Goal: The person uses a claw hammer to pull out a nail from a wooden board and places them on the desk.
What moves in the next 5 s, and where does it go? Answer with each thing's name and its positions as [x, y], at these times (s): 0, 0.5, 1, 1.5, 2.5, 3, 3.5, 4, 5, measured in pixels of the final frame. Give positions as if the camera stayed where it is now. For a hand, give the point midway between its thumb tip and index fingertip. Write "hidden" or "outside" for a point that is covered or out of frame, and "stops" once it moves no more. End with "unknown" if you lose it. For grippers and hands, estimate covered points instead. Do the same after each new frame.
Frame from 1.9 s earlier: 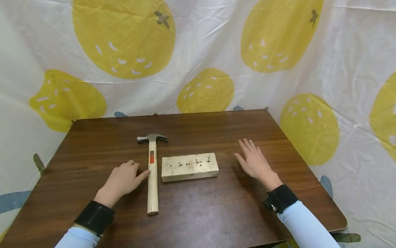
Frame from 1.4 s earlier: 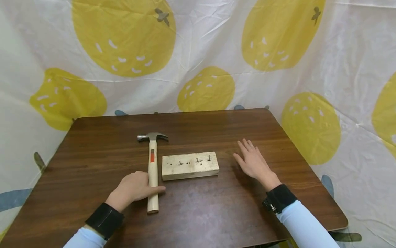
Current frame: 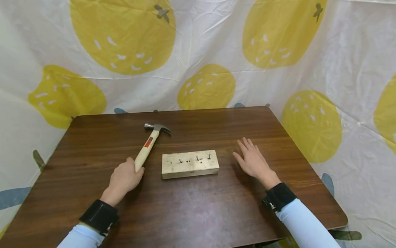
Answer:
claw hammer with wooden handle: [142, 156] [146, 155] [152, 151] [164, 151] [182, 159] [187, 161] [187, 163] [189, 164] [191, 161]
left hand: [139, 165] [142, 163] [148, 160] [156, 160] [171, 166] [175, 168] [177, 170] [178, 173] [181, 165]

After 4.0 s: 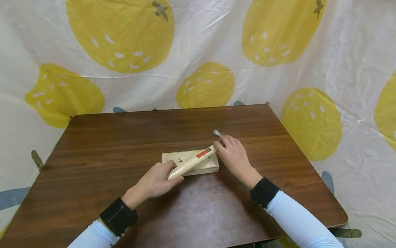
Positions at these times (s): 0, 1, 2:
claw hammer with wooden handle: [189, 163] [190, 160] [186, 152]
left hand: [178, 172] [181, 164] [156, 137]

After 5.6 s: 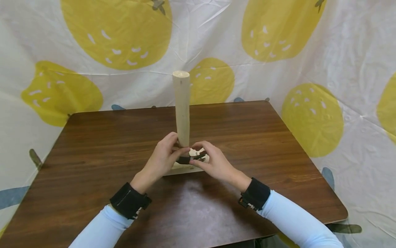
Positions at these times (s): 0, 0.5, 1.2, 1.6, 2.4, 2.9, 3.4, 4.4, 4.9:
claw hammer with wooden handle: [183, 121] [174, 124] [169, 127] [167, 125] [176, 127] [179, 125] [173, 123] [155, 121] [148, 121]
left hand: [187, 144] [176, 145] [169, 145] [168, 145] [169, 145] [173, 144] [173, 142] [166, 140] [162, 141]
right hand: [189, 152] [202, 151] [207, 159] stops

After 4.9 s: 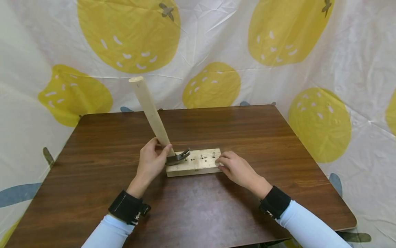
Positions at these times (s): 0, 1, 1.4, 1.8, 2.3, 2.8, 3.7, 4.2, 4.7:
claw hammer with wooden handle: [155, 123] [144, 127] [144, 127] [142, 129] [145, 128] stops
right hand: [213, 163] [212, 160] [197, 152] [183, 153] [182, 154] [184, 152] [222, 142] [244, 143] [250, 147]

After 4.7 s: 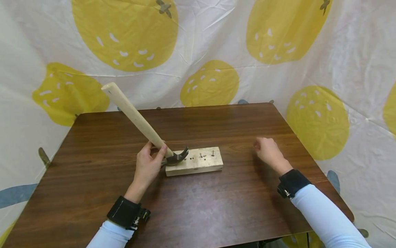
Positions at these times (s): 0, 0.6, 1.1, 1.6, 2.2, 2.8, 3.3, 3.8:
claw hammer with wooden handle: [144, 126] [143, 126] [144, 126] [144, 126] [147, 126] [155, 124] [164, 122] [180, 124]
left hand: [165, 143] [166, 143] [166, 143] [166, 144] [167, 144] [171, 144] [174, 144] [180, 145]
right hand: [249, 145] [253, 147] [254, 148] [254, 148] [254, 148] [252, 148] [228, 152] [209, 163]

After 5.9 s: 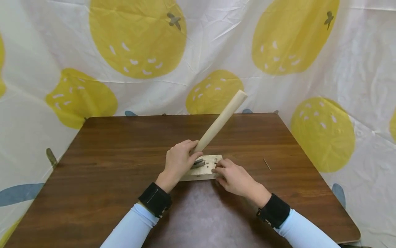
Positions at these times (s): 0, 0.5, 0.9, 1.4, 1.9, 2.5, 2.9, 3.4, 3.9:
claw hammer with wooden handle: [213, 130] [214, 132] [214, 132] [215, 132] [212, 130] [203, 127] [200, 128] [188, 127] [187, 127]
left hand: [198, 146] [199, 147] [199, 146] [201, 146] [200, 147] [197, 146] [195, 147] [190, 147] [189, 147]

